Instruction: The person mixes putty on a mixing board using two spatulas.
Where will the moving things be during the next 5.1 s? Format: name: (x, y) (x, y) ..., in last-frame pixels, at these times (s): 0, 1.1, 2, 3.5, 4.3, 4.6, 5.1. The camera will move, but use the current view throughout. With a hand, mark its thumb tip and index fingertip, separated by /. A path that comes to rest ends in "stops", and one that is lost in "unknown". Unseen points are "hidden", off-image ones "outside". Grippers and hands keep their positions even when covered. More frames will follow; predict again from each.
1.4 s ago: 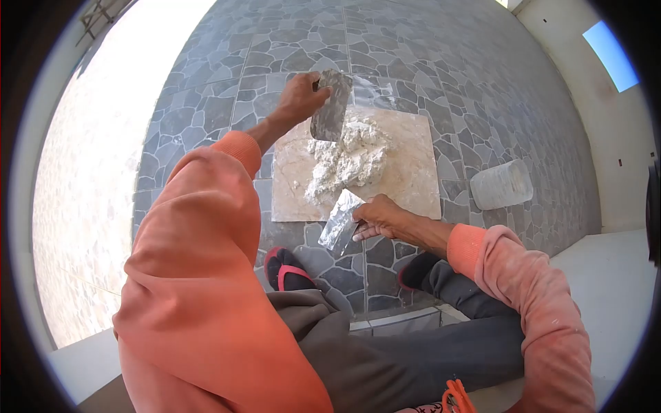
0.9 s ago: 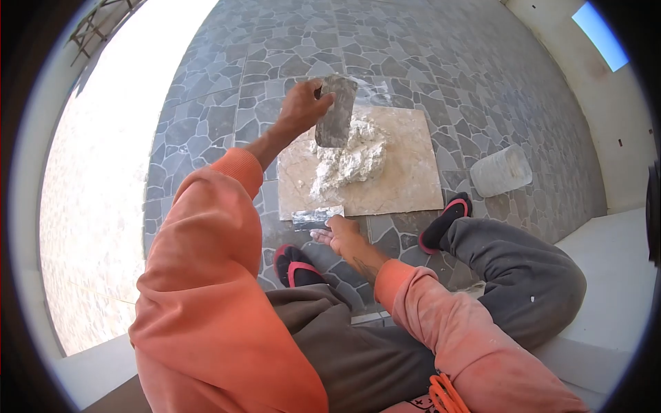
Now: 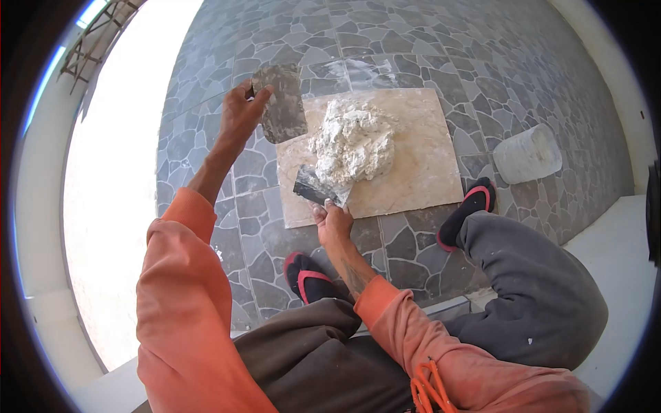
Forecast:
dull gray metal spatula: (281, 103) (337, 124) (336, 114) (360, 125) (323, 109) (323, 101) (348, 117)
shiny metal spatula: (321, 188) (353, 142) (342, 206) (355, 144) (399, 64) (406, 87) (388, 117)
left hand: (271, 87)/(266, 93) (350, 108)/(343, 103) (344, 100)/(344, 88) (366, 116)/(367, 110) (321, 88)/(315, 95) (313, 100)/(308, 94) (327, 122)/(335, 115)
right hand: (327, 199)/(334, 190) (371, 139)/(366, 138) (351, 212)/(351, 213) (367, 139)/(366, 135) (407, 49)/(407, 55) (415, 75)/(412, 75) (420, 133)/(411, 123)

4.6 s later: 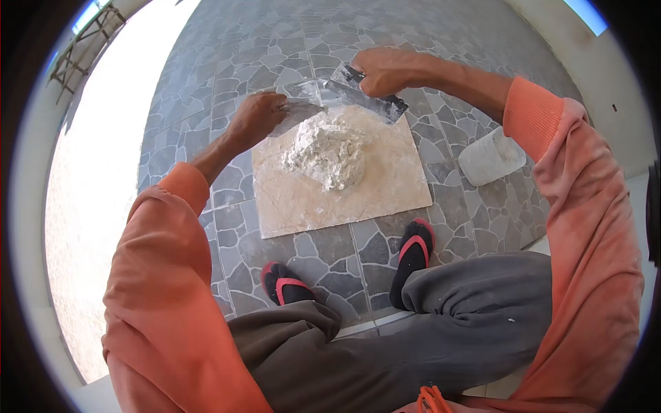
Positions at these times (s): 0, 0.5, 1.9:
dull gray metal spatula: (295, 114) (318, 128) (307, 136)
shiny metal spatula: (367, 96) (353, 125) (331, 122)
left hand: (287, 112)/(283, 107) (299, 132)/(306, 126) (319, 113)/(314, 113)
right hand: (374, 84)/(373, 85) (382, 137)/(374, 129) (350, 124)/(350, 121)

